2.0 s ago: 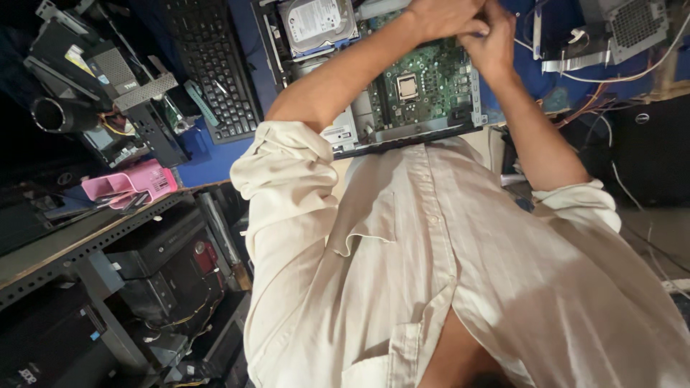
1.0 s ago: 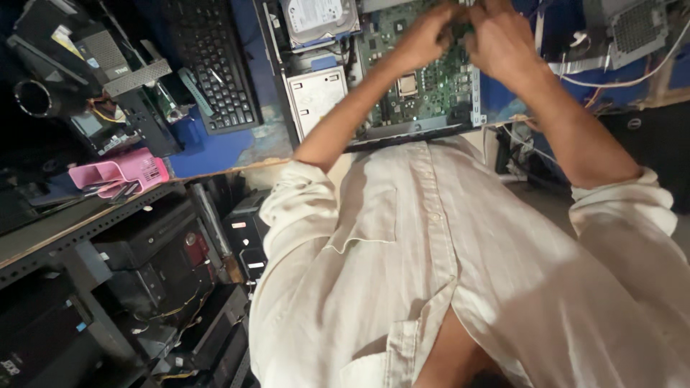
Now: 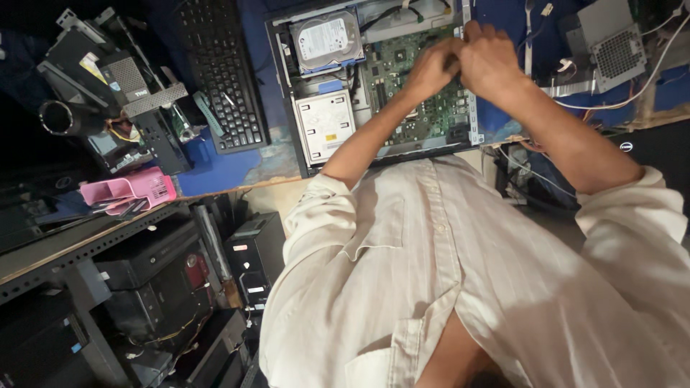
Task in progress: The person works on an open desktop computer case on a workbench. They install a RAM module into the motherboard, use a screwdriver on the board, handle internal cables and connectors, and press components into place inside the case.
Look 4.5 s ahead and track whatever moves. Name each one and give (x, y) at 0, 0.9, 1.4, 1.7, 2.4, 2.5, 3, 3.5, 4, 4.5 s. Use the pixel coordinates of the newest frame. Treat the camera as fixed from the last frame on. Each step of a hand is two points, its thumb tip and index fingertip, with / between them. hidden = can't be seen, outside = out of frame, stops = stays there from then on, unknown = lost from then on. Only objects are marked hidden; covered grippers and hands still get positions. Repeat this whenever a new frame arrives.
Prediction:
green-handled screwdriver: (454, 60) (458, 59) (456, 56) (457, 59) (452, 63) (454, 59) (454, 58) (467, 56) (481, 44) (524, 29)
left hand: (464, 59)/(471, 42) (471, 61)/(473, 40) (467, 62)/(470, 41) (467, 63)/(471, 39) (465, 68)/(462, 51) (465, 60)/(471, 36) (455, 62)/(462, 38) (451, 60)/(456, 42) (456, 66)/(457, 49) (433, 61)/(439, 51)
right hand: (463, 69)/(461, 53) (470, 63)/(474, 43) (459, 58)/(471, 47) (466, 59)/(468, 46) (455, 74)/(454, 61) (454, 66)/(463, 45) (455, 68)/(457, 46) (462, 66)/(464, 48) (473, 53)/(475, 37) (549, 11)/outside

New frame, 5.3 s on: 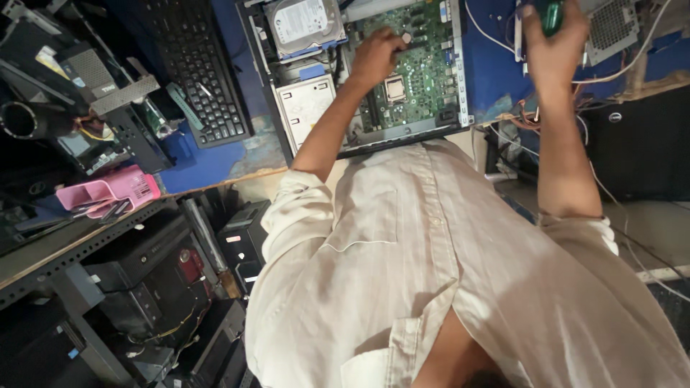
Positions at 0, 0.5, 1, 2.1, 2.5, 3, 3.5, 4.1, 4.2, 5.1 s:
green-handled screwdriver: (551, 17) (549, 29) (536, 38) (529, 47) (524, 47) (530, 46) (527, 37) (538, 36) stops
left hand: (396, 52)/(409, 43) (412, 40)/(422, 37) (422, 34)/(418, 35) (418, 35)/(414, 38) (409, 42)/(423, 34) (418, 25)/(422, 22) (412, 46)/(420, 36) (425, 37)/(435, 34) (428, 35)/(433, 32) (414, 35)/(430, 24)
right hand: (531, 18)/(544, 11) (528, 26)/(549, 28) (513, 33)/(535, 38) (508, 44)/(522, 52) (504, 43)/(519, 53) (509, 39)/(525, 46) (503, 35)/(519, 40) (514, 32)/(531, 31) (515, 31)/(534, 34) (515, 26)/(532, 35)

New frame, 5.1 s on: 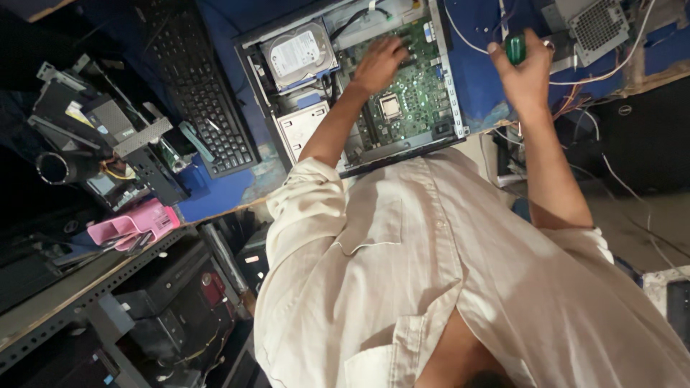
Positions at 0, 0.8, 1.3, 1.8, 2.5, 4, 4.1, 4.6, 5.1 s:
green-handled screwdriver: (515, 48) (511, 49) (508, 47) (509, 48) (517, 47) (526, 53) (525, 49) (407, 54) (418, 80)
left hand: (400, 60)/(414, 48) (402, 60)/(407, 58) (406, 49)/(412, 42) (403, 62)/(413, 55) (409, 58)/(414, 45) (423, 45)/(428, 38) (430, 35)/(432, 25) (418, 104)/(419, 95) (424, 123)/(425, 111)
right hand: (491, 45)/(509, 51) (489, 47)/(502, 50) (486, 46)/(501, 50) (486, 46)/(503, 51) (494, 45)/(511, 47) (501, 49)/(515, 52) (501, 42)/(515, 47) (422, 35)/(418, 30) (431, 116)/(424, 112)

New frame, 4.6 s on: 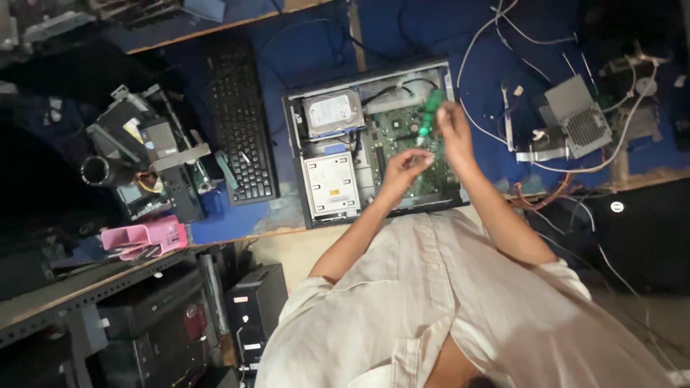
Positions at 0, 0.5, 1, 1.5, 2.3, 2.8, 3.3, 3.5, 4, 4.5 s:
green-handled screwdriver: (427, 121) (435, 141) (399, 161) (399, 181) (416, 226) (455, 209) (484, 156) (485, 146) (477, 147) (483, 157)
left hand: (432, 161)/(434, 154) (436, 176)/(438, 167) (416, 197)/(413, 188) (413, 210)/(410, 204) (398, 242)/(396, 236) (380, 231)/(384, 227) (395, 202)/(392, 199) (393, 197)/(390, 196) stops
right hand: (441, 107)/(438, 105) (442, 173)/(436, 169) (470, 141)/(474, 138) (460, 154)/(465, 147) (421, 229)/(423, 220) (464, 209)/(479, 195) (478, 163)/(488, 149) (481, 147)/(497, 132) (464, 150)/(475, 140) (466, 158)/(478, 140)

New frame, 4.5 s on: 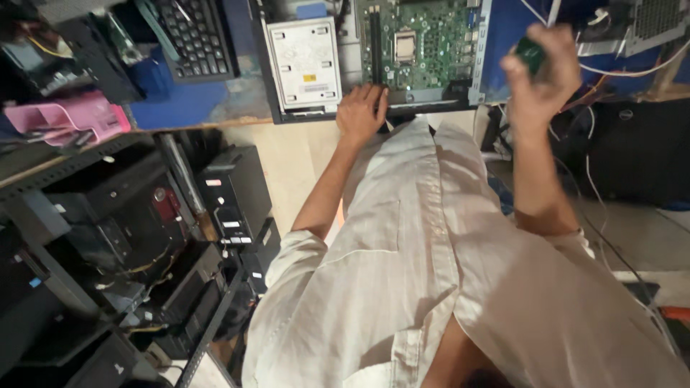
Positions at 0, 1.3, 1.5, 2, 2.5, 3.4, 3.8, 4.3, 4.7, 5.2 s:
green-handled screwdriver: (527, 56) (487, 104) (489, 102) (489, 91) (485, 89) (479, 102) (464, 98) hidden hidden hidden
left hand: (385, 92)/(379, 93) (369, 92)/(372, 76) (373, 93)/(376, 78) (383, 89)/(385, 76) (382, 88)/(383, 74) (418, 99)/(419, 83) (456, 105)/(459, 95) stops
right hand: (502, 55)/(530, 25) (489, 110)/(504, 97) (489, 105)/(500, 93) (487, 96)/(498, 83) (482, 95)/(493, 81) (474, 103)/(478, 97) (472, 94)/(465, 106) stops

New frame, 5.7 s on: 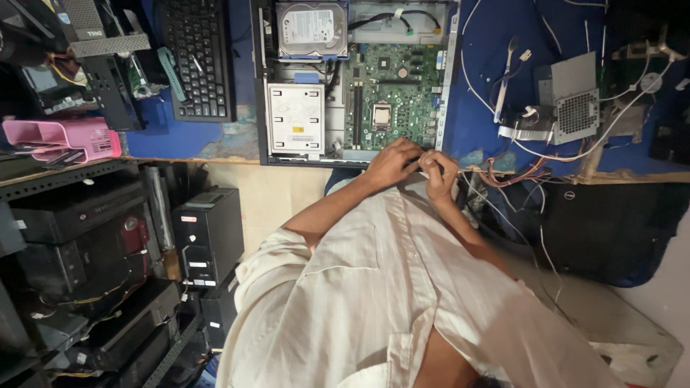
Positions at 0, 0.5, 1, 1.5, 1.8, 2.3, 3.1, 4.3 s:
left hand: (419, 165)/(421, 156) (418, 167)/(421, 156) (419, 168)/(419, 160) (425, 170)/(427, 160) (426, 167)/(428, 157) (426, 173)/(430, 158) (433, 176)/(435, 161) (432, 173)/(435, 157)
right hand: (429, 159)/(428, 167) (425, 166)/(430, 168) (426, 170)/(427, 173) (426, 158)/(431, 156) (422, 172)/(444, 165) (431, 184)/(432, 165) (429, 179)/(438, 167) (431, 182)/(433, 162)

